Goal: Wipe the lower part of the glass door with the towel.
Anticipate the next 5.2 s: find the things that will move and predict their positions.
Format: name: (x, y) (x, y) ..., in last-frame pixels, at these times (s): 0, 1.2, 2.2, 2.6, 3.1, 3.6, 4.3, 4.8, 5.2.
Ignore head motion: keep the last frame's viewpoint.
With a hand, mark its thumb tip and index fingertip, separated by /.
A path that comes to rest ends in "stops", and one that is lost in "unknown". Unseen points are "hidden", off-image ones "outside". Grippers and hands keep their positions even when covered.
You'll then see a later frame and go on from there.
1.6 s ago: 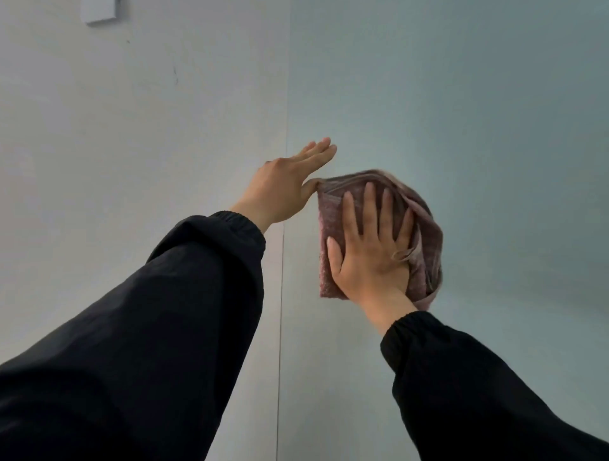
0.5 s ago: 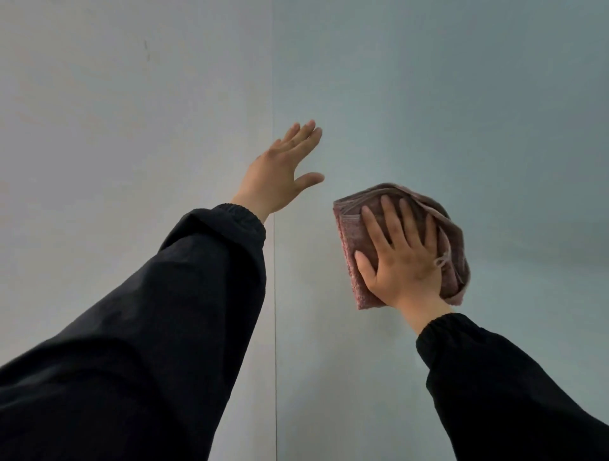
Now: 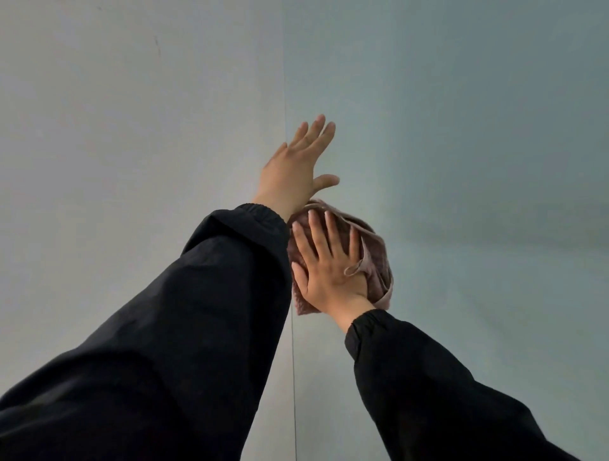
pink folded towel: (338, 259) (441, 252) (514, 260) outside outside (500, 270) outside (522, 285) outside
left hand: (334, 175)/(328, 120) (342, 202)/(319, 133) (358, 209)/(335, 142) (525, 205)/(518, 152) (528, 204)/(521, 153) (460, 204)/(492, 165) (482, 218)/(461, 159) (483, 218)/(456, 161) (480, 216)/(452, 161)
right hand: (299, 260)/(302, 221) (397, 250)/(417, 208) (463, 266)/(465, 219) (560, 257)/(571, 207) (603, 252)/outside (456, 271)/(474, 229) (590, 287)/outside (475, 287)/(487, 241) (595, 285)/(604, 236)

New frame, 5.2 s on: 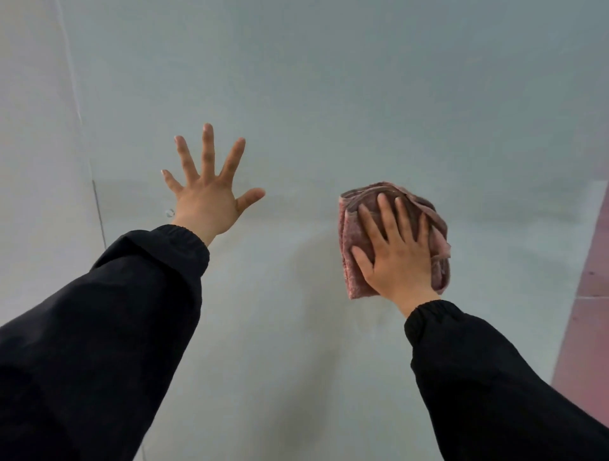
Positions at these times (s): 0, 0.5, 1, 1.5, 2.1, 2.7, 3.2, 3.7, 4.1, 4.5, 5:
pink folded towel: (393, 240) (397, 239) (396, 238) (393, 240) (395, 243) (402, 244) (398, 245) (410, 237) (483, 235) (554, 241) (571, 246)
left hand: (262, 188)/(236, 138) (269, 194)/(241, 150) (344, 240)/(361, 210) (343, 240)/(353, 213) (358, 252)/(349, 213) (402, 240)/(381, 214) (406, 246)/(380, 214) (429, 232)/(407, 195) (507, 232)/(493, 195) (582, 242)/(570, 203) (600, 252)/(592, 213)
right hand: (357, 245)/(364, 206) (360, 244)/(371, 204) (359, 243)/(372, 204) (360, 246)/(372, 205) (435, 239)/(402, 223) (424, 238)/(406, 223) (494, 198)/(503, 157) (514, 194)/(520, 146) (571, 179)/(580, 139) (587, 175)/(577, 142) outside

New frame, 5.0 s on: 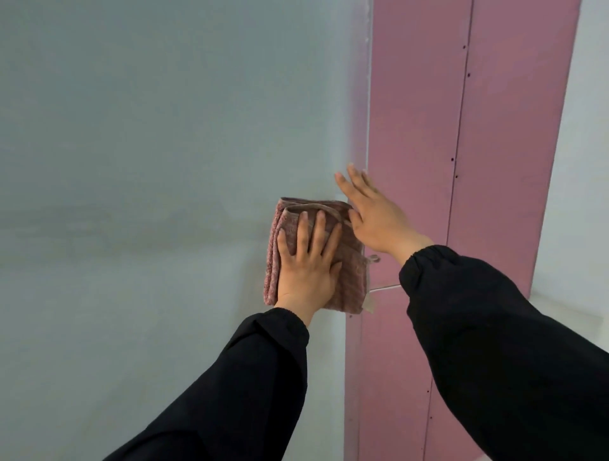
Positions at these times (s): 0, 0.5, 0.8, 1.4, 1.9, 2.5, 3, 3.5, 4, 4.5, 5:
pink folded towel: (317, 255) (293, 251) (329, 243) (333, 265) (311, 320) (237, 342) (297, 335) (215, 352) (181, 360) (161, 371) (2, 411)
left hand: (337, 258)/(329, 223) (317, 255)/(311, 215) (352, 247)/(345, 210) (357, 271)/(360, 236) (332, 325)/(334, 293) (258, 344)/(249, 307) (317, 341)/(309, 305) (237, 356)/(226, 320) (207, 362)/(193, 322) (184, 374)/(171, 334) (41, 403)/(4, 362)
right hand: (353, 208)/(340, 171) (368, 211)/(341, 171) (379, 207)/(360, 160) (367, 216)/(348, 173) (344, 260)/(342, 222) (315, 288)/(336, 250) (323, 292)/(338, 249) (318, 292)/(339, 250) (270, 291)/(300, 251) (175, 297)/(173, 251) (166, 292)/(172, 249)

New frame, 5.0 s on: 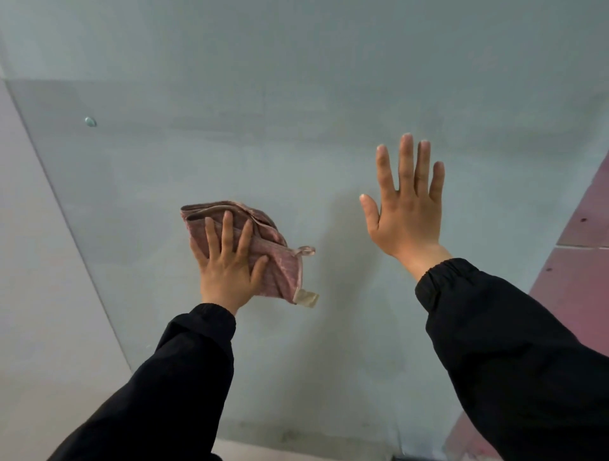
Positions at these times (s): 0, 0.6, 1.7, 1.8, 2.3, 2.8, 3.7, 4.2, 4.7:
pink folded towel: (244, 251) (267, 237) (244, 235) (236, 236) (176, 243) (169, 239) (182, 239) (180, 240) (125, 244)
left hand: (264, 254)/(244, 218) (301, 236)/(279, 200) (275, 234)/(248, 199) (265, 236)/(240, 201) (207, 242)/(184, 210) (153, 245)/(183, 211) (92, 153)/(54, 111) (102, 161)/(56, 112) (97, 178)/(63, 114)
right hand: (366, 190)/(385, 145) (366, 190)/(387, 146) (303, 199)/(307, 149) (277, 195)/(274, 149) (270, 201)/(269, 152) (193, 280)/(192, 288) (168, 264)/(153, 237) (161, 259)/(144, 236) (101, 262)/(84, 234)

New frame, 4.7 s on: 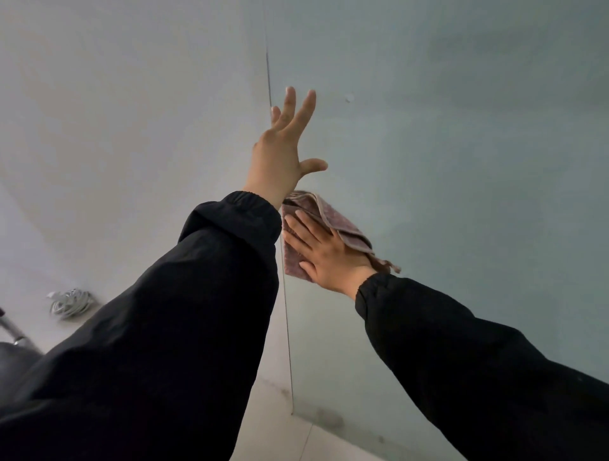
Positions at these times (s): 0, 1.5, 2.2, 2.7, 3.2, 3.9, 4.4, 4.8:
pink folded towel: (325, 240) (330, 252) (353, 282) (313, 295) (408, 331) (395, 334) (315, 312) (353, 320)
left hand: (324, 166)/(309, 92) (289, 189)/(298, 149) (257, 261)/(295, 215) (267, 281)/(294, 232) (330, 321)/(361, 285) (318, 267)/(364, 233) (289, 253)/(356, 232) (295, 252)/(357, 231)
right hand: (301, 257)/(289, 225) (308, 269)/(292, 239) (338, 302)/(320, 272) (295, 310)/(284, 281) (392, 349)/(373, 320) (388, 347)/(360, 325) (309, 319)/(279, 304) (355, 335)/(322, 312)

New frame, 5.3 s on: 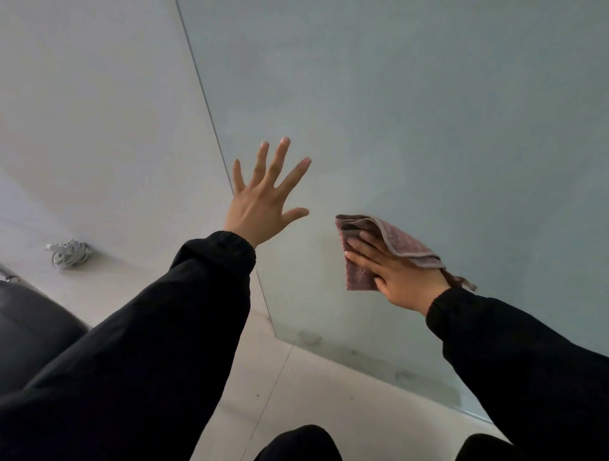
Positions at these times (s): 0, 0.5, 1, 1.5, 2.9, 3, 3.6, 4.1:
pink folded towel: (386, 255) (396, 256) (488, 269) (495, 272) outside outside outside outside
left hand: (306, 211)/(304, 157) (369, 177)/(381, 103) (377, 176)/(383, 108) (473, 187)/(534, 117) (586, 186)/outside outside outside outside
right hand: (379, 275)/(349, 248) (389, 278)/(362, 246) (467, 293)/(444, 252) (483, 297)/(451, 261) outside/(603, 261) outside outside outside

